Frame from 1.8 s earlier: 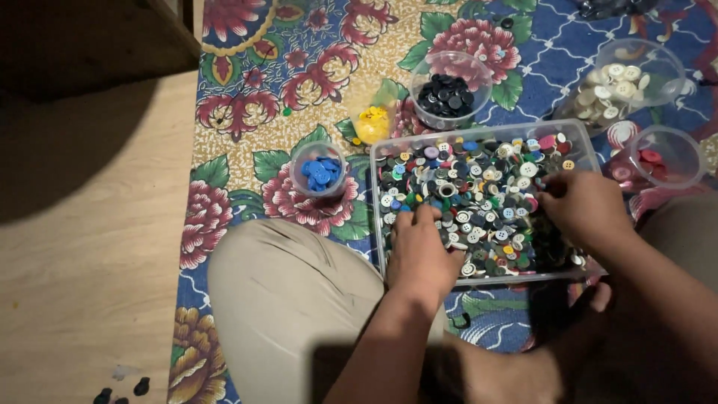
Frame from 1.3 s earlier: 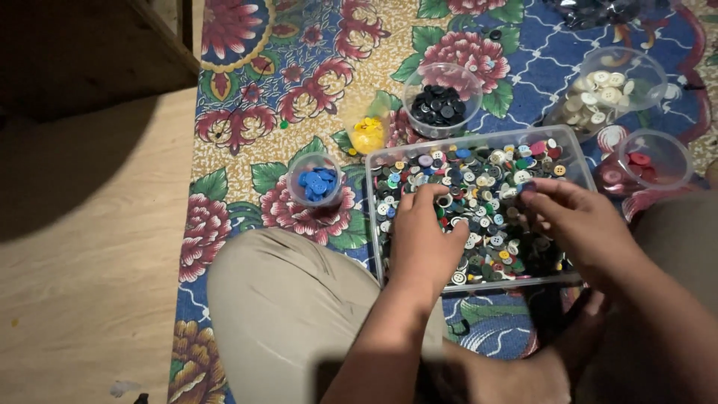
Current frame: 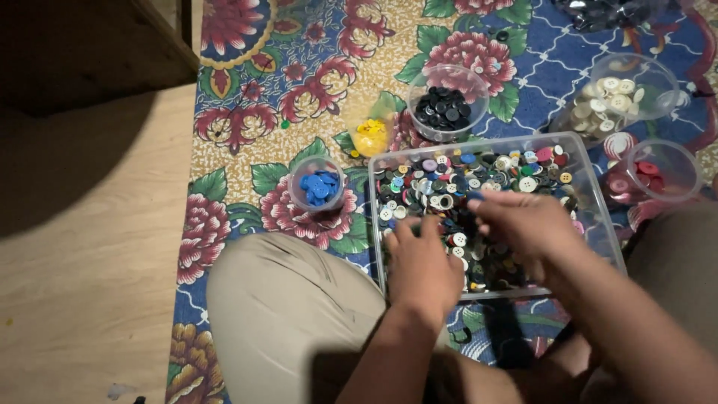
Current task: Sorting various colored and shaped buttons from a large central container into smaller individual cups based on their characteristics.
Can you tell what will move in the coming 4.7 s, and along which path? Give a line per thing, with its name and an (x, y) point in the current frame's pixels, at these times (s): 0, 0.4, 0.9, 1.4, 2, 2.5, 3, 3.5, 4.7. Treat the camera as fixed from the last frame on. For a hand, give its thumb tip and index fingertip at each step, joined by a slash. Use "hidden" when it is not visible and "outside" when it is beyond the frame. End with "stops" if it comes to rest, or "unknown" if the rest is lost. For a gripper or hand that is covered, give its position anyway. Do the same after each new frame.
blue button: (475, 196) (351, 186) hidden hidden hidden hidden hidden hidden hidden
left hand: (450, 259)/(437, 225) (445, 261)/(418, 219) (441, 262)/(424, 229) (419, 238)/(421, 210) (438, 245)/(462, 235) (456, 261)/(464, 269) (431, 241)/(439, 226) (411, 247)/(414, 226) (414, 261)/(425, 244)
right hand: (476, 211)/(479, 201) (356, 201)/(353, 191) (398, 191)/(392, 179) (531, 225)/(529, 225) (510, 253)/(497, 233) (513, 273)/(487, 277) (519, 224)/(504, 204) (515, 228)/(510, 213) (479, 240)/(461, 233)

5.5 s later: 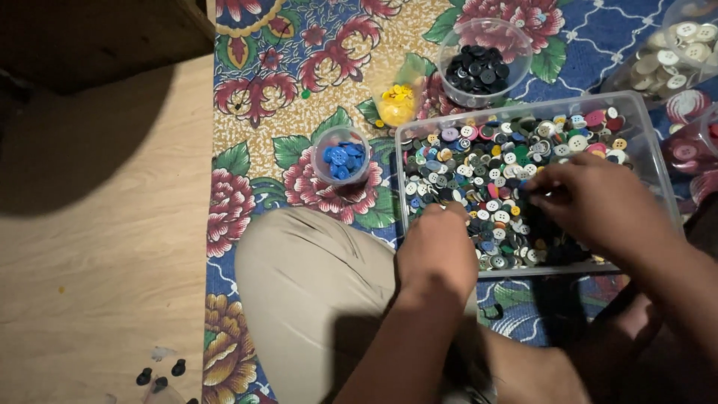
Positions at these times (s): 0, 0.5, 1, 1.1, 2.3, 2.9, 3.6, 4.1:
pink button: hidden (529, 183) hidden hidden outside outside hidden hidden
pink button: (597, 148) (597, 148) (597, 148) (597, 148) (597, 148) (589, 144) outside (716, 146)
left hand: (446, 241)/(457, 224) (468, 239)/(472, 220) (504, 237)/(508, 214) (504, 237)/(507, 215) (508, 238)/(505, 224) (503, 242)/(504, 222) (465, 220)/(474, 191) (481, 250)/(488, 247)
right hand: (542, 202)/(538, 188) (548, 186)/(541, 184) (658, 162)/(648, 174) (700, 150)/(689, 156) (601, 178)/(606, 164) (591, 151)/(607, 147) outside (581, 239)/(565, 248)

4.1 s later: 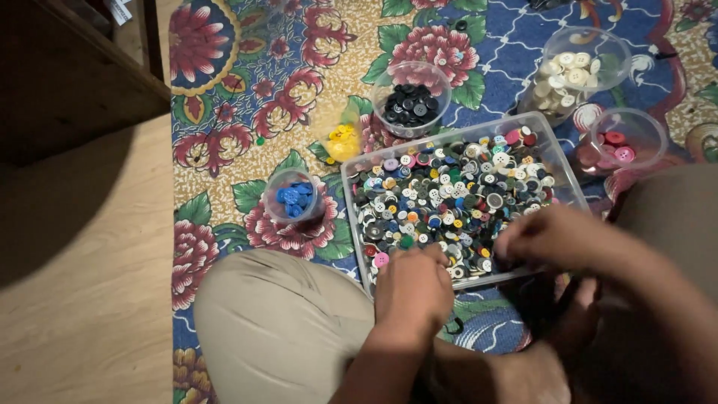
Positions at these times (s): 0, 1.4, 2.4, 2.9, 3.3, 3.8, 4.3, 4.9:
dark blue button: hidden (505, 207) (443, 220) (407, 228) (415, 240) (427, 232) (290, 194) hidden
left hand: (434, 270)/(441, 267) (468, 215)/(462, 212) (432, 234)/(432, 225) (404, 242)/(403, 231) (401, 254)/(403, 249) (419, 244)/(420, 237) (290, 207)/(283, 200) (442, 276)/(437, 264)
right hand: (520, 252)/(509, 261) (514, 214)/(500, 199) (460, 226)/(447, 214) (431, 242)/(410, 219) (434, 242)/(425, 237) (442, 241)/(434, 236) (438, 243)/(432, 208) (466, 279)/(438, 277)

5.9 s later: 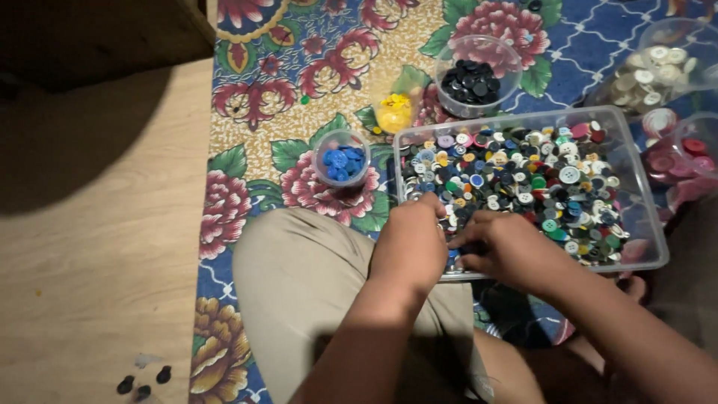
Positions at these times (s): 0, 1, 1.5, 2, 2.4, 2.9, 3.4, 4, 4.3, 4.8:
small blue button: hidden hidden hidden hidden hidden hidden hidden (472, 199) (462, 215) hidden
left hand: (430, 232)/(438, 214) (336, 168)/(335, 162) (345, 172)/(344, 162) (379, 178)/(370, 151) (394, 204)/(387, 180) (422, 213)/(419, 198) (430, 230)/(428, 217) (439, 227)/(443, 217) (454, 213)/(458, 209) (313, 164)/(321, 165)
right hand: (469, 267)/(456, 251) (458, 249)/(456, 245) (437, 213)/(412, 183) (432, 242)/(419, 210) (491, 217)/(488, 203) (434, 220)/(434, 204) (514, 165)/(520, 143) (487, 205)/(475, 207) (473, 217)/(466, 227) (463, 191)/(464, 185)

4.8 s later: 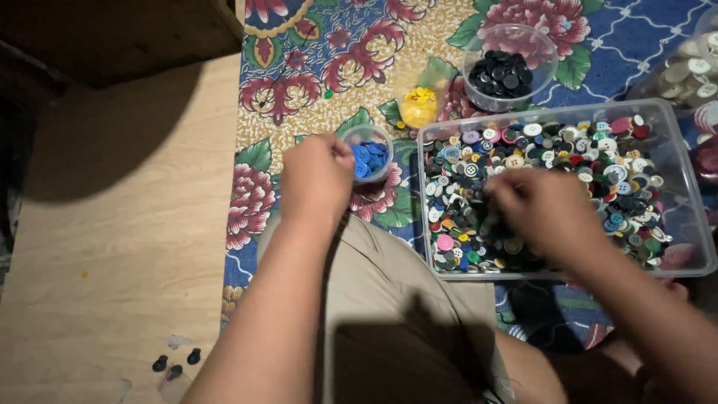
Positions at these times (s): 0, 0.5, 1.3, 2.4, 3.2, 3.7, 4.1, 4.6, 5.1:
navy button: hidden (490, 138) (454, 175) hidden hidden hidden hidden hidden hidden
small bright blue button: hidden hidden hidden (465, 181) (490, 221) (385, 141) hidden hidden hidden
left hand: (339, 161)/(346, 162) (366, 169)/(359, 151) (443, 201)/(443, 165) (357, 173)/(354, 168) (479, 226)/(480, 223) (383, 152)/(377, 155) (442, 182)/(446, 188) (485, 251)/(468, 245) (468, 193)/(455, 214)
right hand: (496, 192)/(497, 185) (497, 153)/(501, 146) (467, 193)/(466, 180) (476, 197)/(473, 178) (492, 238)/(486, 218) (539, 212)/(541, 180) (526, 231)/(521, 182) (532, 280)/(498, 265) (596, 226)/(540, 193)

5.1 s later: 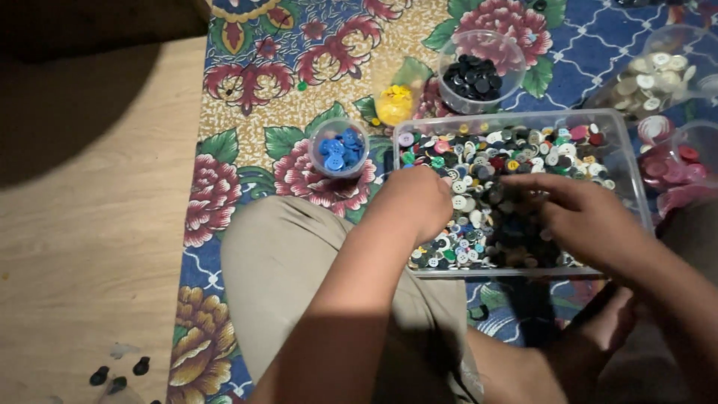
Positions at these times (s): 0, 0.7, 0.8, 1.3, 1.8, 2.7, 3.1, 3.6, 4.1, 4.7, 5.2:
large light blue button: (436, 179) (436, 179) (436, 179) (431, 162) hidden hidden hidden (334, 158) stops
left hand: (443, 184)/(429, 205) (439, 214)/(424, 211) (441, 214)/(423, 199) (434, 204)/(438, 200) (413, 165)/(408, 175) (335, 155)/(334, 148) (366, 156)/(360, 144) (437, 224)/(438, 217) (441, 229)/(446, 211) (460, 239)/(452, 213) (453, 238)/(447, 210)
right hand: (557, 218)/(509, 186) (530, 228)/(482, 186) (553, 201)/(516, 183) (535, 196)/(510, 179) (500, 199)/(483, 192) (478, 231)/(453, 212) (487, 206)/(478, 167) (547, 221)/(535, 201) (506, 206)/(483, 184) (517, 197)/(520, 199) (486, 201)/(485, 192)

